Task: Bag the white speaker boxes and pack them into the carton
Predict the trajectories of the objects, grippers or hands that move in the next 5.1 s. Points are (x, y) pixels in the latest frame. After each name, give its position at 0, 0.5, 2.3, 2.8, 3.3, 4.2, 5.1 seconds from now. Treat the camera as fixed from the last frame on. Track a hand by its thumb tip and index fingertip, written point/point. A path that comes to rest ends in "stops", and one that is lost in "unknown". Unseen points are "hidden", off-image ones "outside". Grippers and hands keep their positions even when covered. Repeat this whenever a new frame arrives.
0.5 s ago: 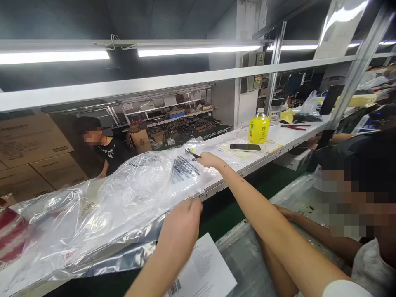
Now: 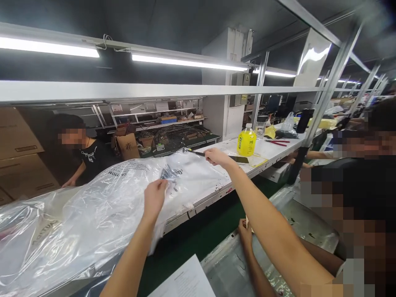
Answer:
black-handled hammer: (197, 153) (194, 165) (200, 173) stops
clear plastic bag: (136, 202) (129, 197) outside hidden hidden hidden hidden
left hand: (166, 181)/(169, 184) (120, 181)/(123, 182) outside unknown
right hand: (206, 157)/(206, 157) (193, 178)/(194, 170) unknown

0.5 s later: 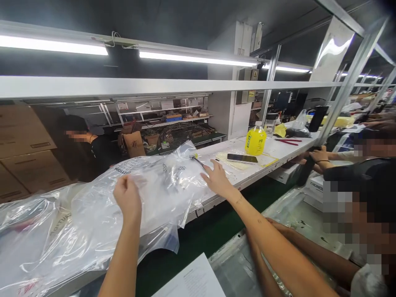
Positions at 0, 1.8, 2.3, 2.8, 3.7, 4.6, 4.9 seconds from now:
black-handled hammer: (201, 163) (207, 171) stops
clear plastic bag: (139, 194) outside hidden hidden hidden hidden hidden
left hand: (131, 178)/(133, 179) outside unknown

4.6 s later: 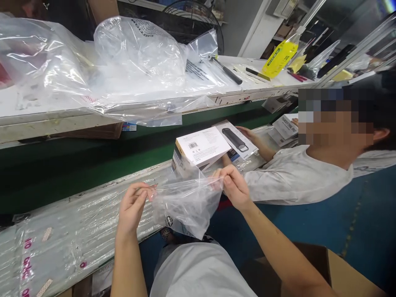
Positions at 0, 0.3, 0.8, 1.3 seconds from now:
clear plastic bag: (186, 205) (200, 200) (205, 206) (206, 186)
left hand: (146, 192)/(147, 186) (209, 206)/(204, 183) (196, 181)/(200, 185) (196, 185)/(191, 196)
right hand: (226, 176)/(221, 180) (213, 180)/(210, 182) (222, 211)/(208, 177) (232, 168)/(239, 172)

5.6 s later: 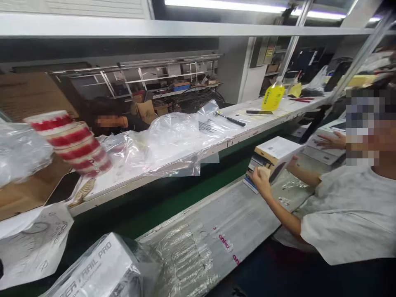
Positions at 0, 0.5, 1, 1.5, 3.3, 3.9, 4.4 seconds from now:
clear plastic bag: hidden (223, 251) (205, 260) (200, 282) (222, 212) (247, 270) (279, 230)

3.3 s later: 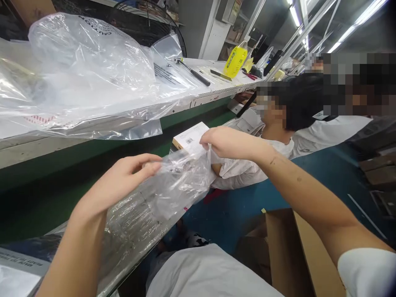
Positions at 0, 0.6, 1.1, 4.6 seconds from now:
white speaker box: (192, 140) (192, 140) (192, 140) (160, 201)
clear plastic bag: (183, 181) (208, 230) (228, 186) (157, 201)
left hand: (160, 166)/(159, 163) (181, 160)/(176, 163) (195, 160)/(192, 165) (106, 194)/(119, 197)
right hand: (213, 144)/(208, 149) (225, 147)/(220, 152) (233, 137)/(226, 142) (186, 170)/(171, 172)

